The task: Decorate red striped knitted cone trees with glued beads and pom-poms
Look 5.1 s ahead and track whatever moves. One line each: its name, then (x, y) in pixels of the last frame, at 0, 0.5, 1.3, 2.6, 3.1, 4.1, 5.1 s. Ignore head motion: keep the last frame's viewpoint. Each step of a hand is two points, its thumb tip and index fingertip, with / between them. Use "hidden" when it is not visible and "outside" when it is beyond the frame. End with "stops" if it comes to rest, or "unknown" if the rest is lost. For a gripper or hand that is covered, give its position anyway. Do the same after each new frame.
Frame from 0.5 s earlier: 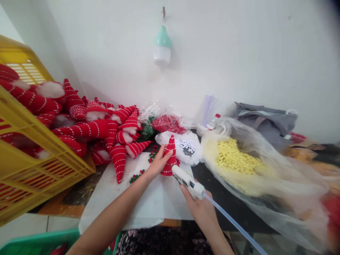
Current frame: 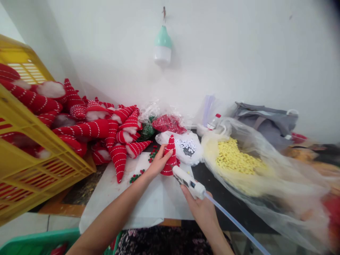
white hot glue gun: (193, 184) (198, 184) (193, 174) (200, 171) (199, 173) (198, 170) (200, 167)

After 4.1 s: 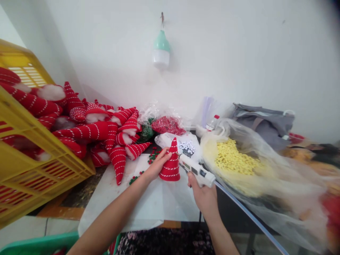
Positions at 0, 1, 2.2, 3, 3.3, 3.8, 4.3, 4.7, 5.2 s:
red striped knitted cone: (171, 164) (172, 165) (158, 151) (162, 154) (163, 156) (165, 157) (158, 152) (161, 153) (162, 154)
white hot glue gun: (198, 171) (199, 168) hidden (194, 192) stops
small yellow bead: hidden hidden hidden hidden hidden (171, 157) (164, 149) hidden hidden
left hand: (172, 153)/(172, 149) (174, 155)/(174, 153) (156, 140)/(157, 138) (161, 143)/(160, 142) (163, 144)/(164, 143) (164, 146)/(164, 145) (155, 141)/(155, 141) (159, 143)/(158, 142) (164, 146)/(164, 146)

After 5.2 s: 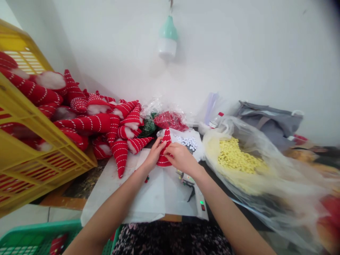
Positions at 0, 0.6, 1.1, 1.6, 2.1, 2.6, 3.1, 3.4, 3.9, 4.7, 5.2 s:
small yellow bead: (170, 149) (164, 151) (165, 152) (166, 154) (165, 154) (163, 154) (166, 157) (165, 156) (161, 152) (166, 152) (165, 154)
small yellow bead: hidden hidden (173, 145) (172, 140) (169, 140) (168, 139) (169, 140) (170, 141) (164, 137) (168, 138) (168, 139)
right hand: (167, 154)/(164, 158) (177, 161)/(176, 164) (176, 147)/(175, 146) (172, 141)/(172, 142) (170, 151)/(164, 152) (183, 146)/(183, 147) (174, 146)/(173, 146) (171, 148)/(170, 150) (186, 142)/(183, 142) unknown

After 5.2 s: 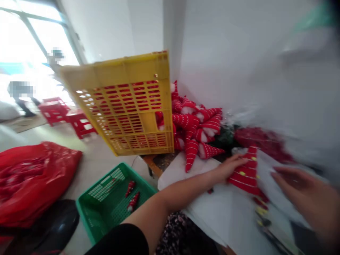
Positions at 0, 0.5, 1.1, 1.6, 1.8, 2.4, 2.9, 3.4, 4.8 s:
red striped knitted cone: (248, 174) (245, 170) (246, 170) (246, 170) (246, 169) (244, 168) (241, 165) (241, 166) (219, 144)
small yellow bead: (242, 174) (239, 171) (238, 170) (238, 171) (238, 170) (237, 168) (234, 165) (235, 167) (211, 143)
small yellow bead: (253, 159) (253, 157) (251, 156) (252, 156) (251, 155) (249, 155) (245, 152) (245, 153) hidden
small white bead: hidden (264, 167) (265, 166) (266, 166) (265, 166) (248, 172) (246, 169) (246, 170) (217, 141)
left hand: (248, 160)/(249, 157) (249, 159)/(248, 156) (251, 158)/(249, 155) (249, 158)/(248, 155) (249, 158)/(247, 155) (246, 157)/(244, 154) (243, 154)/(240, 151) (243, 155)/(241, 152) (214, 134)/(221, 138)
right hand: (269, 169)/(270, 170) (267, 171)/(266, 170) (267, 169)/(265, 168) (267, 168)/(267, 169) (268, 168)/(267, 168) (271, 174)/(264, 172) (260, 198)/(252, 196) (261, 180)/(259, 178) (216, 177)/(209, 174)

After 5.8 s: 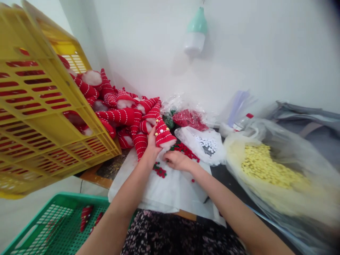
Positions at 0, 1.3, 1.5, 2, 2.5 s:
red striped knitted cone: (163, 134) (172, 138) (173, 139) (177, 143) (177, 143)
small yellow bead: (157, 135) (166, 141) (167, 141) (171, 145) (172, 146)
small yellow bead: hidden hidden (171, 126) (177, 129) (178, 130)
small white bead: (161, 131) (173, 139) (174, 140) (178, 145) (179, 146)
right hand: (168, 162)/(163, 163) (185, 144)/(187, 143) (185, 142)/(186, 141) (186, 139)/(184, 137) (185, 139)/(181, 139)

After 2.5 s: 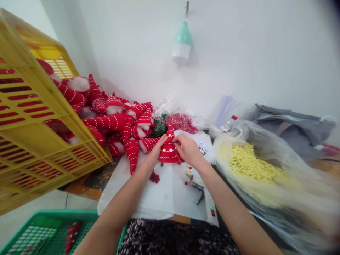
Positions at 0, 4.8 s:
left hand: (169, 136)/(169, 136) (175, 163)/(173, 151)

